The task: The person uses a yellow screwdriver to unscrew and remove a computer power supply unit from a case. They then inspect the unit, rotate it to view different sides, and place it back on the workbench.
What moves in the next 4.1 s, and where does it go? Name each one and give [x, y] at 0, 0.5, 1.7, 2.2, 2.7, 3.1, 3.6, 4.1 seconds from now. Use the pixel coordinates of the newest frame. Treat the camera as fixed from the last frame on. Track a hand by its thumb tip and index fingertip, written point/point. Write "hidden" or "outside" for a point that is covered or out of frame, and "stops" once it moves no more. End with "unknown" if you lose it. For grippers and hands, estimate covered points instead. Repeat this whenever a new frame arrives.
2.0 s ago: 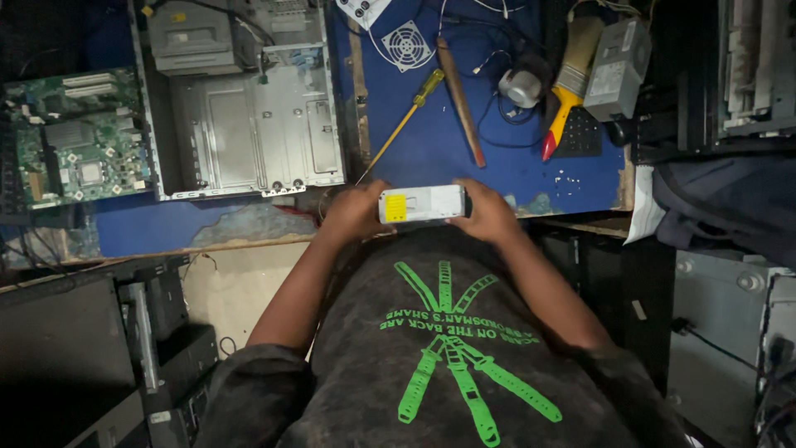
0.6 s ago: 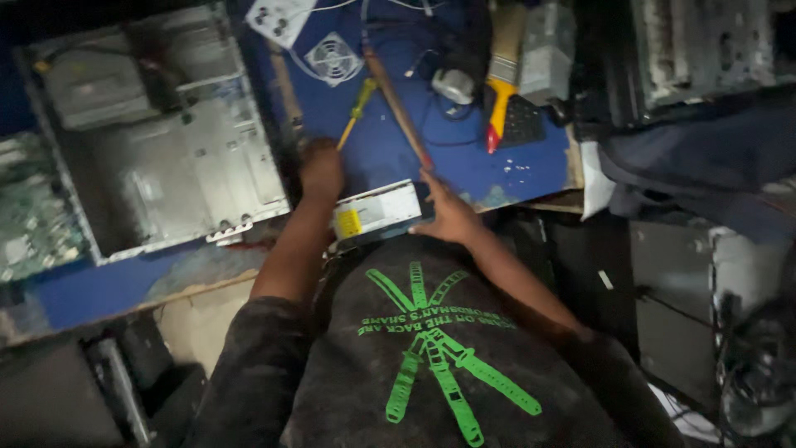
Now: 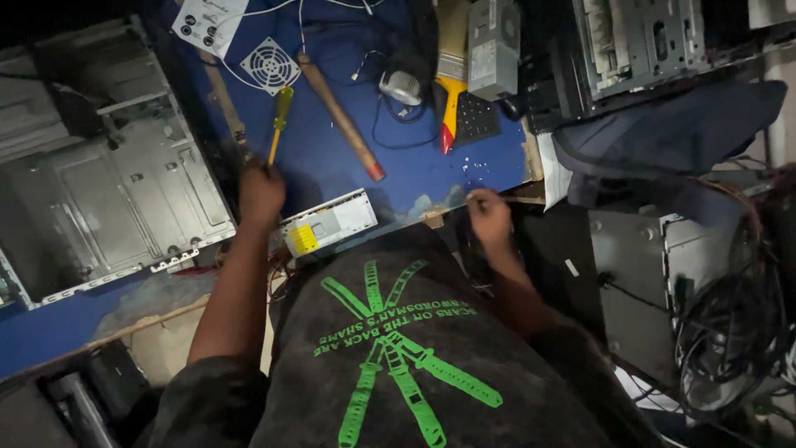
long yellow screwdriver: [275, 142] [215, 149] [428, 219] [416, 218] [381, 254] [399, 237] [385, 237] [385, 241]
left hand: [274, 156]/[272, 156] [243, 177]/[246, 178] [415, 256]/[415, 241] [398, 260]/[400, 248] [381, 278]/[377, 269] [268, 237]/[267, 228] [261, 233]/[263, 227] [256, 246]/[261, 235]
right hand: [463, 187]/[467, 180] [490, 163]/[492, 157] [422, 238]/[416, 212] [417, 252]/[405, 226] [420, 266]/[416, 232] [436, 265]/[439, 244] [438, 266]/[435, 245] [439, 271]/[434, 251]

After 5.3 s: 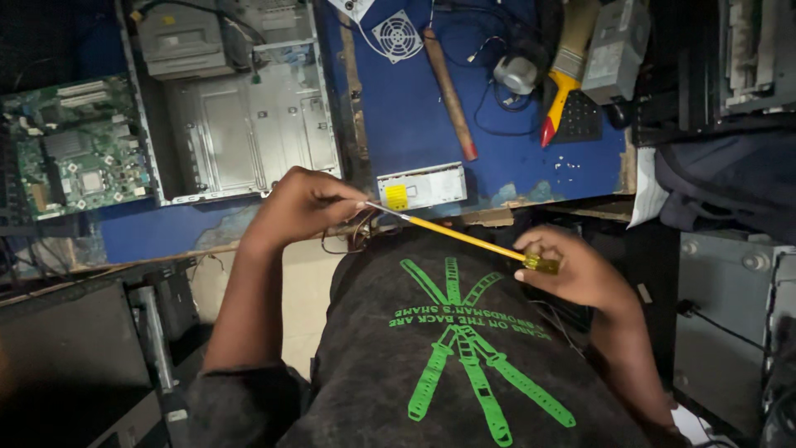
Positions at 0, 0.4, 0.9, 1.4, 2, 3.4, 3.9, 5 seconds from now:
long yellow screwdriver: [464, 236] [522, 240] [527, 245] [600, 213] [592, 204] [587, 193] [523, 154] [465, 184]
left hand: [357, 208]/[366, 200] [382, 232]/[389, 219] [416, 186]/[427, 180] [419, 213]/[420, 164] [417, 205]/[420, 168] [445, 203]/[427, 171] [440, 197]/[421, 167] [435, 206]/[417, 174]
right hand: [521, 278]/[516, 253] [605, 251]/[613, 241] [623, 239]/[626, 221] [707, 230]/[711, 226] [690, 218]/[698, 218] [677, 205]/[684, 205] [592, 167]/[594, 165] [505, 196]/[505, 198]

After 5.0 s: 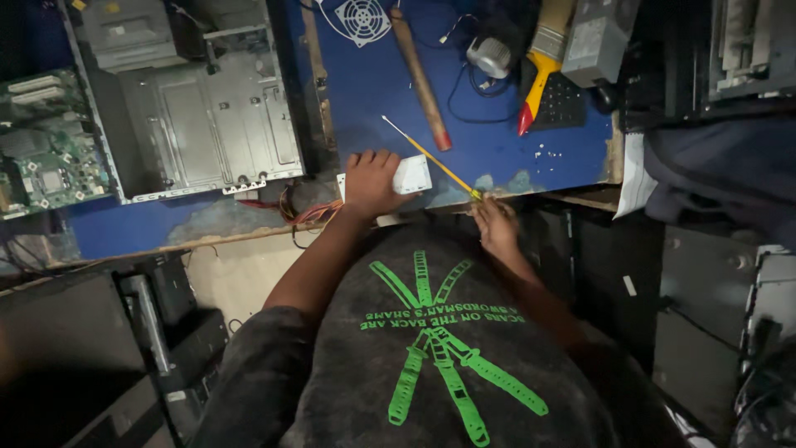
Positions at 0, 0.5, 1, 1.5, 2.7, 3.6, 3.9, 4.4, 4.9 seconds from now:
silver power supply with yellow label: [386, 179] [392, 180] [401, 183] [403, 183] [400, 181] [397, 185] [396, 185] [399, 193] [400, 193]
long yellow screwdriver: [448, 172] [427, 157] stops
left hand: [416, 195]/[397, 162] [425, 194]/[406, 158] [377, 213]/[368, 165] [371, 216]/[363, 174] [376, 216]/[362, 173] [377, 220]/[363, 180] [375, 213]/[359, 173] [377, 215]/[367, 180] [386, 221]/[369, 181]
right hand: [489, 184]/[489, 186] [413, 193]/[417, 146] [429, 196]/[428, 150] [433, 200]/[436, 146] [430, 188]/[439, 159] [429, 198]/[425, 147] [426, 199]/[429, 148] [428, 211]/[431, 156] [428, 209]/[430, 160]

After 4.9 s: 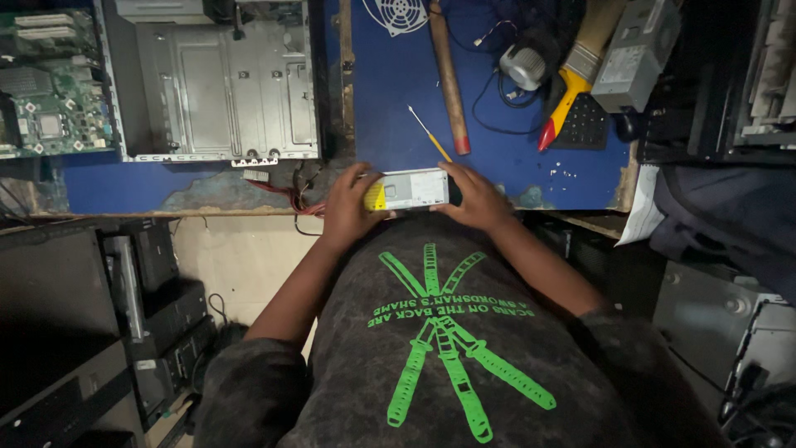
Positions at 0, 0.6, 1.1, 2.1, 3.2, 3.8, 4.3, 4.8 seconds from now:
left hand: [389, 216]/[378, 174] [386, 213]/[377, 171] [373, 222]/[355, 175] [372, 223]/[355, 173] [373, 217]/[371, 171] [379, 223]/[373, 171] [388, 215]/[371, 168] [382, 214]/[367, 167]
right hand: [432, 210]/[441, 162] [433, 207]/[442, 161] [435, 211]/[440, 170] [437, 210]/[443, 163] [424, 215]/[425, 173] [426, 214]/[432, 159] [422, 214]/[426, 167] [431, 207]/[447, 161]

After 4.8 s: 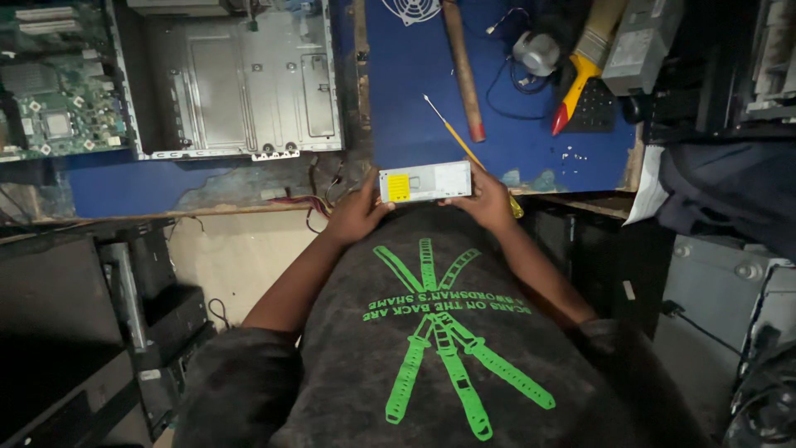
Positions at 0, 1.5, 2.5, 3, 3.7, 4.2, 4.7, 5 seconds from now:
silver power supply with yellow label: [425, 183] [414, 182] [398, 168] [406, 169] [414, 167] stops
long yellow screwdriver: [473, 156] [473, 156] [476, 160] [525, 170] [553, 181] [553, 178] [549, 167] [528, 146]
left hand: [393, 206]/[376, 160] [431, 204]/[436, 165] [415, 185]/[411, 147] [422, 186]/[421, 147] [429, 185]/[430, 149] stops
right hand: [443, 197]/[457, 150] [430, 201]/[445, 158] [497, 194]/[500, 176] [556, 209]/[573, 202] [597, 200]/[627, 206] [600, 198]/[629, 200] [596, 190]/[619, 183] [578, 164]/[567, 151]

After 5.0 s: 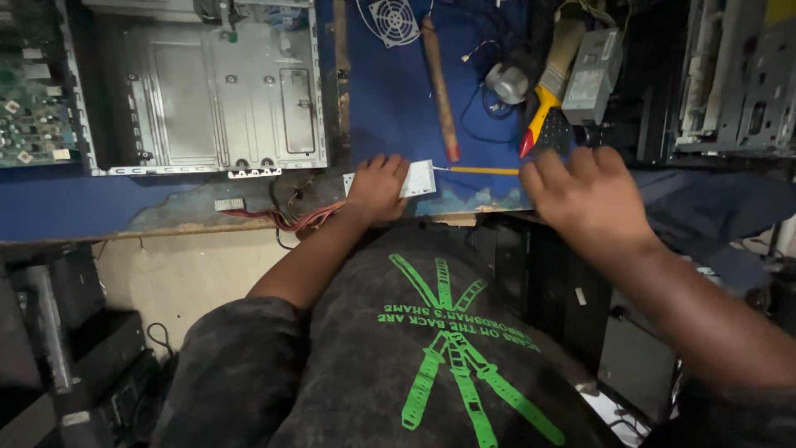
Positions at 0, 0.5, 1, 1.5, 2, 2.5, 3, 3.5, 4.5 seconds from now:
long yellow screwdriver: [515, 172] [504, 161] [477, 170] [476, 159] [476, 159] [491, 156] stops
right hand: [554, 188]/[545, 176] [534, 161]/[535, 148] [509, 174]/[508, 169] [509, 166]/[511, 162] [502, 161]/[509, 158] [508, 156]/[534, 157] [509, 159]/[531, 158] [509, 163]/[541, 158] [499, 175]/[524, 168]

